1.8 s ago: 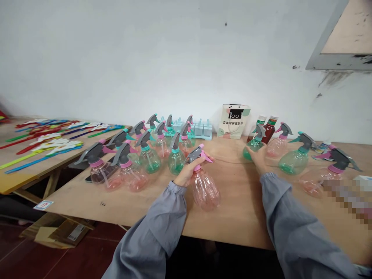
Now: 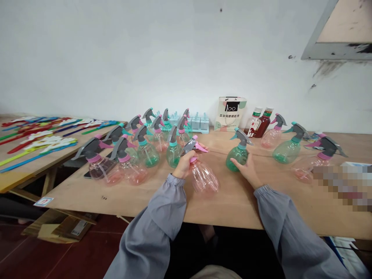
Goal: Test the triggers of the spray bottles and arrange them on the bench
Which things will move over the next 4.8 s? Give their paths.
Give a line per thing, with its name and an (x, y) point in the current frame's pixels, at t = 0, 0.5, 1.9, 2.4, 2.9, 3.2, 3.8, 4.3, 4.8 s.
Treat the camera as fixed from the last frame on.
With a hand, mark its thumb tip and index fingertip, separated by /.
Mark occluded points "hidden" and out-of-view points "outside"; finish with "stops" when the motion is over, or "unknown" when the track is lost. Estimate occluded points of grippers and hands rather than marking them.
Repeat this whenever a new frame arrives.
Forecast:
pink spray bottle with grey trigger head: (201, 170) (167, 171) (161, 167) stops
green spray bottle with grey trigger head: (238, 154) (238, 154) (223, 162) (211, 167) (210, 173) (211, 174) (210, 172) (211, 172) (207, 169)
pink spray bottle with grey trigger head: (314, 164) (314, 164) (314, 164) (314, 164) (258, 158) (253, 156) stops
left hand: (198, 155)/(200, 150) (172, 158)/(173, 151) (232, 150)/(225, 142) (212, 146)/(212, 145) (208, 155)/(210, 150) (209, 156)/(213, 150) (204, 153)/(205, 150) (206, 154)/(208, 151) (207, 153)/(211, 149)
right hand: (231, 159)/(242, 148) (231, 159)/(242, 149) (214, 177)/(222, 157) (310, 155)/(354, 159) (253, 154)/(261, 151) (248, 154)/(254, 149) stops

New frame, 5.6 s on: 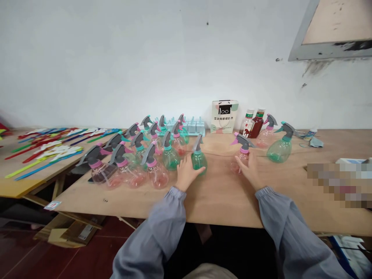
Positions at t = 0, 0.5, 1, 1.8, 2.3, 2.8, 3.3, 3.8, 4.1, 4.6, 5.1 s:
green spray bottle with grey trigger head: (198, 158) (203, 134) (202, 130) stops
pink spray bottle with grey trigger head: (241, 157) (234, 160) (226, 161) (200, 166) (201, 169) (201, 171) (201, 172) (200, 175) (199, 172) (197, 161) (196, 154)
green spray bottle with grey trigger head: (281, 146) (281, 146) (281, 146) (282, 146) (252, 151) (235, 154) stops
left hand: (204, 168)/(194, 153) (208, 140)/(197, 132) (209, 135)/(205, 134) (207, 155)/(204, 148) (200, 156)/(201, 148) unknown
right hand: (237, 157)/(242, 152) (231, 162)/(234, 152) (223, 163)/(227, 152) (277, 147)/(304, 146) (244, 155)/(258, 150) (228, 160)/(240, 151) stops

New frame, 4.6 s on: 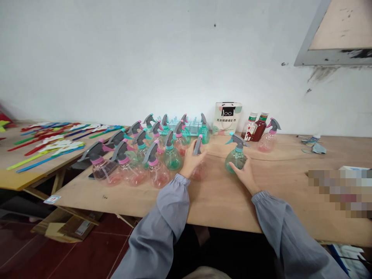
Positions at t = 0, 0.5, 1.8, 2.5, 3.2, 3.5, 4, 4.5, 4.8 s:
pink spray bottle with grey trigger head: (199, 163) (198, 156) (203, 138) stops
green spray bottle with grey trigger head: (236, 157) (236, 158) (206, 172) (201, 172) (200, 181) (196, 180) stops
pink spray bottle with grey trigger head: (268, 139) (268, 139) (268, 139) (256, 149) (244, 160) stops
left hand: (206, 151)/(201, 142) (203, 161)/(194, 150) (211, 164)/(205, 147) (205, 162)/(209, 153) (196, 159)/(203, 155) (192, 160)/(197, 158) (190, 161)/(195, 158) (188, 160)/(190, 158) (188, 161)/(192, 158)
right hand: (229, 163)/(241, 155) (229, 163)/(241, 155) (219, 177)/(226, 162) unknown

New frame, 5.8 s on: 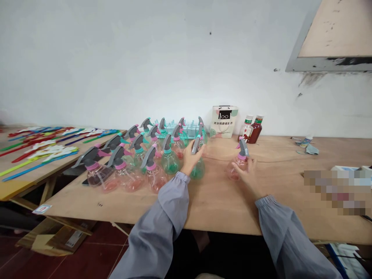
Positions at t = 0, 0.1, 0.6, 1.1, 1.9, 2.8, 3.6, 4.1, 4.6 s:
pink spray bottle with grey trigger head: (239, 164) (240, 164) (240, 164) (233, 166) (230, 169) (229, 169) (266, 163) (269, 156) hidden
left hand: (204, 146)/(200, 142) (206, 148)/(197, 138) (203, 163)/(196, 155) (204, 164)/(197, 156) (205, 165)/(199, 156) (205, 165)/(200, 157) stops
right hand: (233, 164)/(241, 158) (233, 162)/(244, 154) (234, 146)/(235, 138) (237, 148)/(234, 143) (235, 152)/(233, 147) (235, 152)/(234, 146) (263, 144)/(264, 144) (260, 164)/(272, 159) unknown

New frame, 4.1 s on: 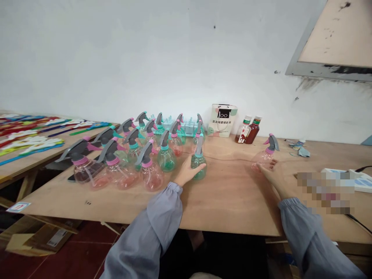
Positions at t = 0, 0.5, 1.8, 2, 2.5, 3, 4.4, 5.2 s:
pink spray bottle with grey trigger head: (200, 138) (200, 138) (198, 145) (196, 156) (197, 159) stops
green spray bottle with grey trigger head: (199, 162) (199, 164) (226, 167) (227, 172) (225, 172) (224, 173) (262, 161) (268, 156)
pink spray bottle with grey trigger head: (265, 157) hidden (260, 141) stops
left hand: (204, 165)/(198, 155) (205, 166)/(200, 156) (205, 150)/(196, 143) (204, 163)/(195, 151) (204, 168)/(196, 153) stops

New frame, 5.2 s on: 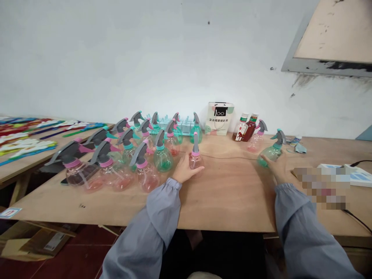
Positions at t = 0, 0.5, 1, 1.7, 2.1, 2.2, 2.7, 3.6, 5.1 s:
green spray bottle with grey trigger head: (197, 130) (197, 130) (197, 130) (200, 137) (195, 163) stops
pink spray bottle with grey trigger head: (195, 158) (199, 159) (228, 172) (232, 171) (227, 171) (222, 168) (221, 171) (221, 170) hidden
left hand: (202, 168)/(194, 152) (206, 169)/(197, 153) (206, 156)/(203, 148) (204, 136)/(197, 132) (200, 162)/(193, 153) (197, 165)/(191, 156) stops

